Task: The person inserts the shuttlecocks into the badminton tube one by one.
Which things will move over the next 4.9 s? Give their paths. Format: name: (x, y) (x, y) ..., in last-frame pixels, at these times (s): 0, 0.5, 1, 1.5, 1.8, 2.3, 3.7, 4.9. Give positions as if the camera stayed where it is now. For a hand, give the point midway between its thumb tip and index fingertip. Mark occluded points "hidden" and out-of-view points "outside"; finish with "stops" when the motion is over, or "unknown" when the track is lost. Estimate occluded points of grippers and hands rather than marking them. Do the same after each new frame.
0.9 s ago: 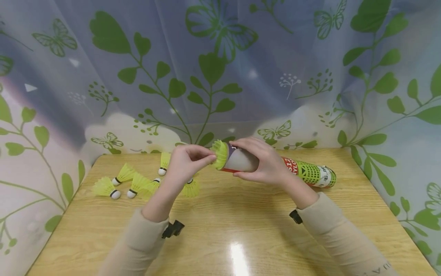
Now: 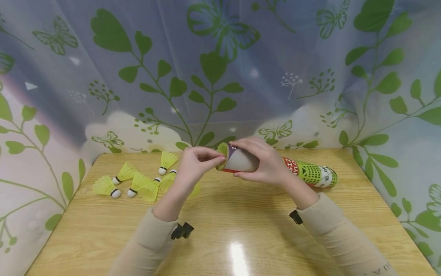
yellow shuttlecock: (106, 187) (106, 187) (106, 187) (106, 187) (106, 187) (106, 187) (99, 188) (163, 159)
left hand: (224, 156) (205, 157) (162, 156) (125, 161) (111, 167) (101, 175) (94, 185) (152, 157)

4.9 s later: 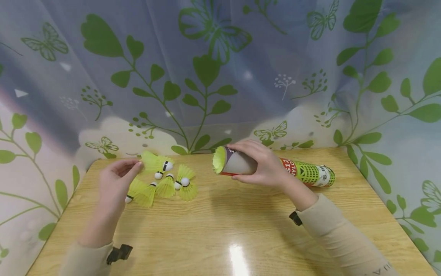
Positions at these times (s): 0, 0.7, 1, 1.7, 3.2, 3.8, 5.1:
yellow shuttlecock: (156, 163) (195, 153) (209, 154) (216, 157) (216, 163) hidden hidden
left hand: (147, 161) (185, 152) (200, 153) (214, 159) (210, 165) (170, 167) (147, 190)

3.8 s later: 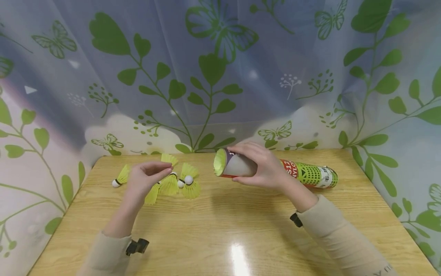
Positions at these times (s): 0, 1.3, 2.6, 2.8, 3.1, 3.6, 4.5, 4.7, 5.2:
yellow shuttlecock: (152, 195) (152, 195) (145, 182) (150, 176) (160, 170) (176, 166) (211, 165) (214, 166) (217, 166)
left hand: (174, 166) (151, 187) (142, 171) (144, 166) (152, 161) (169, 156) (204, 152) (210, 154) (211, 158)

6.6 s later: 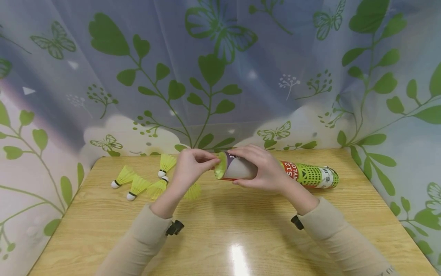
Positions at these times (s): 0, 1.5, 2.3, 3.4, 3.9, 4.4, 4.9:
yellow shuttlecock: (157, 189) (157, 189) (157, 189) (155, 183) (162, 170) (186, 160) (210, 162)
left hand: (220, 158) (163, 173) (155, 182) (149, 174) (154, 162) (178, 151) (203, 152)

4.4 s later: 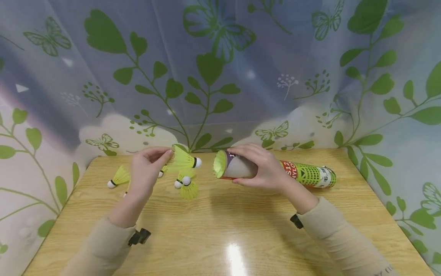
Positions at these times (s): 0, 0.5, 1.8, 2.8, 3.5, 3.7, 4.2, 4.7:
yellow shuttlecock: (184, 160) (207, 163) (220, 165) hidden hidden hidden hidden hidden
left hand: (175, 150) (200, 152) (218, 159) (207, 161) (164, 163) (159, 166) (147, 170) (143, 173)

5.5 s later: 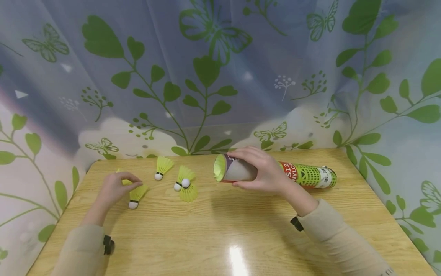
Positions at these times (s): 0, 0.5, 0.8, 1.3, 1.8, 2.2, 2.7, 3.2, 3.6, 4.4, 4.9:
yellow shuttlecock: (136, 195) (143, 188) (148, 180) (166, 166) (187, 154) (206, 155) (216, 159) (218, 164) (220, 165) (220, 165) hidden
left hand: (146, 181) (147, 174) (149, 166) (161, 155) (180, 144) (196, 146) (209, 154) (216, 162) (221, 164) (217, 166) (191, 164)

